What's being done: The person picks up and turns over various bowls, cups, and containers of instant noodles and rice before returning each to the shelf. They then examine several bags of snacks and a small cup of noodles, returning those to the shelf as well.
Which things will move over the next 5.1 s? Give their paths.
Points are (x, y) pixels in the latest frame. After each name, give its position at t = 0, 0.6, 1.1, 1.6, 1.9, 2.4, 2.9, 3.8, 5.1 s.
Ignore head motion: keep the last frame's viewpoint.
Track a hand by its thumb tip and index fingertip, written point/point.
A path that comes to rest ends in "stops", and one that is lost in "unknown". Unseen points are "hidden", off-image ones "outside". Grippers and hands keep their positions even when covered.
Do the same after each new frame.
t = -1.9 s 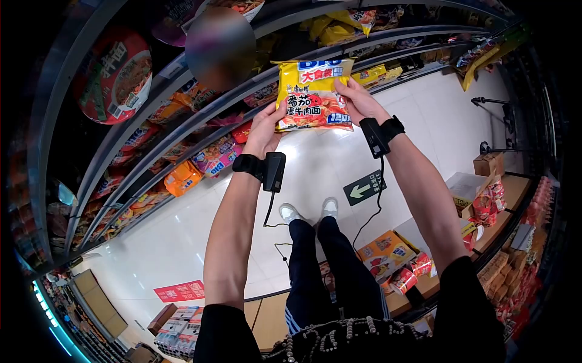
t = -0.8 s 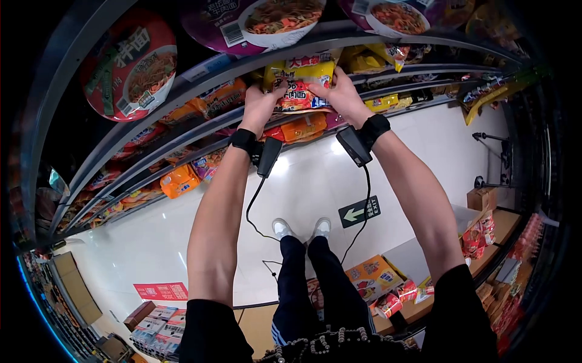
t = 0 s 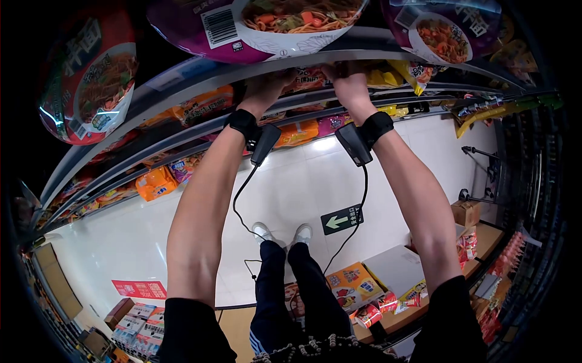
red instant noodle bag: hidden hidden hidden hidden hidden (74, 185) (74, 185) (75, 186) (113, 326)
left hand: (296, 67)/(288, 62) (281, 80)/(265, 64) (295, 78)/(278, 62) (265, 104)/(258, 96) (236, 181)/(236, 173) (207, 284)/(209, 275) (130, 294)/(131, 286) (70, 198)/(68, 188) (101, 318)/(108, 315)
right hand: (325, 65)/(331, 54) (322, 77)/(330, 56) (341, 86)/(345, 71) (348, 111)/(348, 100) (351, 167)/(347, 158) (320, 263)/(314, 251) (206, 304)/(203, 290) (80, 185)/(82, 177) (114, 336)/(115, 325)

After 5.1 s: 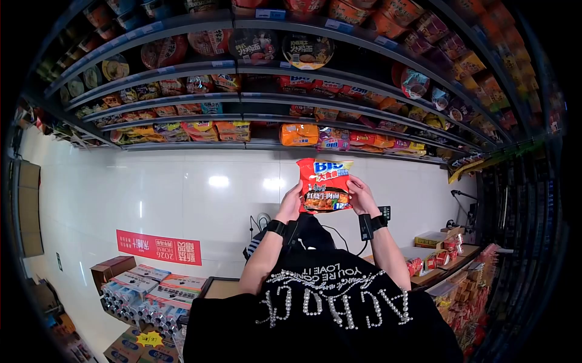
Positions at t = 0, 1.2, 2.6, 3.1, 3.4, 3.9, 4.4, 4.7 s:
red instant noodle bag: (325, 185) (315, 188) (302, 135) (300, 85) stops
left hand: (300, 180)/(310, 179) (287, 180)/(297, 180) (293, 143)/(290, 133) (283, 88)/(281, 84) (287, 88)/(285, 86) (282, 91)/(282, 87) (291, 130)/(291, 125) (299, 164)/(301, 161)
right hand: (348, 181)/(345, 175) (340, 182)/(337, 176) (310, 144)/(310, 136) (312, 91)/(312, 88) (311, 89)/(314, 85) (313, 91)/(314, 88) (324, 127)/(326, 121) (347, 174)/(346, 169)

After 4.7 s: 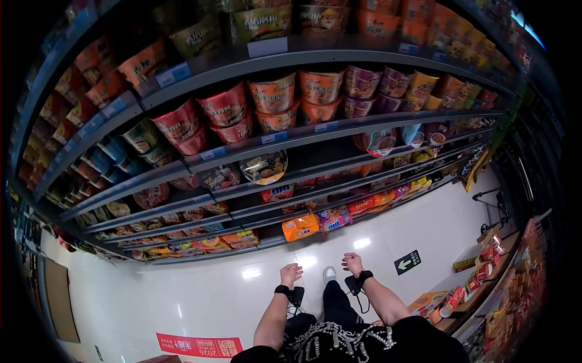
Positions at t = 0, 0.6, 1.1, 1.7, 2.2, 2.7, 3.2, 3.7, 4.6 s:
orange instant noodle bowl: (452, 86) (452, 86) (452, 86) (452, 86) (452, 86) (453, 87) (466, 100) (470, 192) (478, 215)
left hand: (296, 266)/(297, 262) (290, 268)/(292, 263) (346, 250)/(348, 246) (424, 192)/(424, 190) (452, 117)/(449, 115) (454, 85)/(448, 78) (467, 102)/(458, 87) (464, 184)/(466, 185) (475, 210)/(470, 206)
right hand: (345, 257)/(344, 253) (374, 265)/(372, 261) (404, 245)/(400, 241) (448, 194)/(445, 191) (465, 127)/(462, 123) (457, 94)/(456, 87) (473, 110)/(471, 99) (479, 189)/(474, 188) (484, 210)/(478, 208)

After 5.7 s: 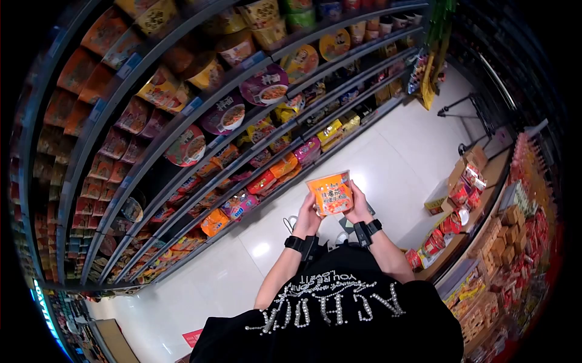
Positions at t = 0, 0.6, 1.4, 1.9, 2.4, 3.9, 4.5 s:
orange instant noodle bowl: (331, 193) (278, 137) (220, 34) (226, 30) stops
left hand: (310, 191)/(318, 186) (266, 139)/(260, 134) (214, 48)/(205, 43) (215, 47)/(219, 43) (234, 66)/(238, 61) (340, 9)/(338, 7) outside
right hand: (353, 179)/(339, 178) (297, 118)/(288, 120) (217, 42)/(225, 20) (234, 34)/(244, 19) (263, 64)/(261, 61) (355, 8)/(352, 6) outside

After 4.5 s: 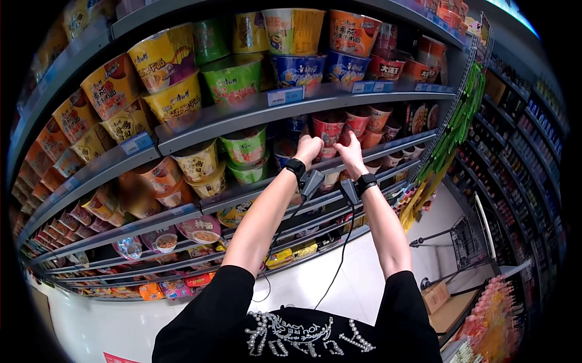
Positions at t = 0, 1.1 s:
small red noodle cup: (327, 128) (314, 252)
left hand: (321, 141)/(314, 130) (301, 247)/(305, 243)
right hand: (337, 142)/(350, 128) (336, 247)/(322, 240)

